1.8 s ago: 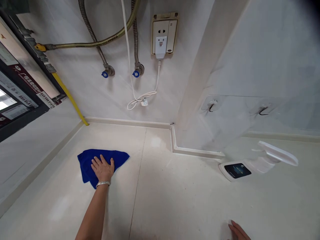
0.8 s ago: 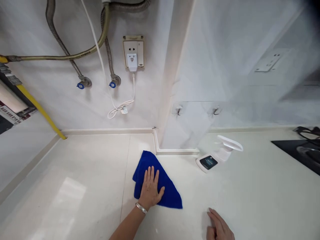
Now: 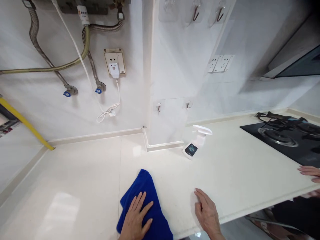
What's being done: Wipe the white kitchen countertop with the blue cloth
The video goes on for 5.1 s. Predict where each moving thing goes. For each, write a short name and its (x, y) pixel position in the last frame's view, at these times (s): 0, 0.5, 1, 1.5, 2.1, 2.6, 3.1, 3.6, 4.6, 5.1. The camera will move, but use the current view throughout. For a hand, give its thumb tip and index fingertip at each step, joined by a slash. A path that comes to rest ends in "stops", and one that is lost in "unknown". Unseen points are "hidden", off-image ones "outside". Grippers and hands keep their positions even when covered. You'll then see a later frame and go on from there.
blue cloth: (143, 208) (136, 212) (165, 191) (157, 189) (122, 187) (156, 193) (161, 198) (167, 196) (132, 200) (127, 170)
left hand: (148, 218)/(153, 202) (144, 220)/(147, 201) (172, 200)/(173, 184) (161, 194)/(163, 181) (129, 188)/(127, 176) (166, 200)/(161, 181) (135, 197)/(135, 183) (88, 195)/(82, 189) (82, 197)/(70, 195) (83, 198)/(72, 194)
right hand: (200, 203)/(195, 193) (199, 204)/(195, 193) (199, 204)/(195, 193) (199, 203)/(195, 193) (198, 204)/(195, 193) (198, 204)/(195, 193) (173, 194)/(170, 183) (160, 190)/(160, 176) (126, 205)/(121, 187) (122, 172)/(120, 161)

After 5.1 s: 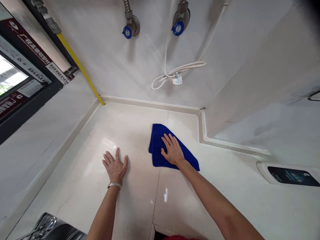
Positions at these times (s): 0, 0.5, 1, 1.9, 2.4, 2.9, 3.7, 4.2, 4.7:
blue cloth: (169, 149) (211, 181) (199, 206) (140, 157) (170, 137) (194, 160) (147, 188) (128, 152) (159, 129)
left hand: (126, 157)/(117, 149) (124, 157)/(117, 149) (120, 180)/(116, 168) (120, 182)/(117, 170) (119, 181)/(117, 170) (119, 179)/(116, 169) (117, 180)/(114, 169) (117, 181)/(112, 170) (116, 180)/(111, 169)
right hand: (163, 149)/(163, 136) (200, 176)/(202, 163) (192, 207)/(182, 192) (134, 158)/(129, 148) (162, 135)/(162, 126) (184, 156)/(185, 144) (144, 195)/(130, 182) (121, 156)/(115, 147) (153, 128)/(152, 120)

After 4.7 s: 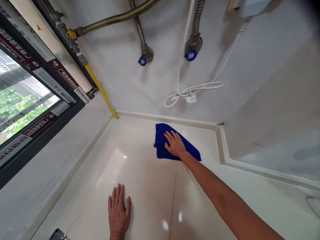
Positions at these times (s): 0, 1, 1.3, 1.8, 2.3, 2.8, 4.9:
blue cloth: (173, 144) (219, 221) (211, 197) (202, 150) (159, 141) (136, 173) outside
left hand: (127, 199)/(123, 186) (127, 195)/(122, 182) (127, 195)/(122, 183) (128, 197)/(122, 184) (128, 199)/(123, 186) (122, 200)/(114, 188) unknown
right hand: (166, 143)/(165, 134) (205, 212)/(204, 195) (198, 189)/(198, 173) (193, 144)/(203, 137) (152, 141)/(157, 131) (130, 180)/(123, 168) outside/(292, 228)

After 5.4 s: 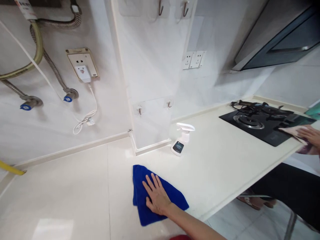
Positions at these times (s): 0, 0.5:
blue cloth: (154, 195) (156, 203)
right hand: (148, 200)/(143, 181) (151, 208)/(144, 192)

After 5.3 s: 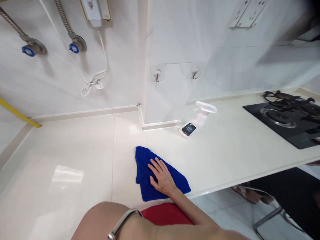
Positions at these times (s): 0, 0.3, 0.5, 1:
blue cloth: (158, 175) (166, 178) (171, 180) (207, 169)

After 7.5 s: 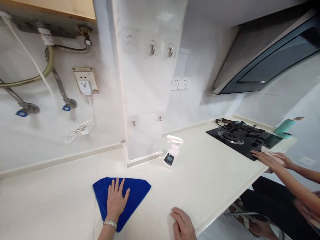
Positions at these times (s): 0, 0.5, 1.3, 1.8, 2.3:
blue cloth: (119, 198) (122, 238) (123, 192) (121, 188) (127, 230)
left hand: (127, 189)/(123, 180) (130, 231)/(126, 212) (130, 185)/(125, 175) (129, 181)/(124, 172) (136, 223)/(132, 204)

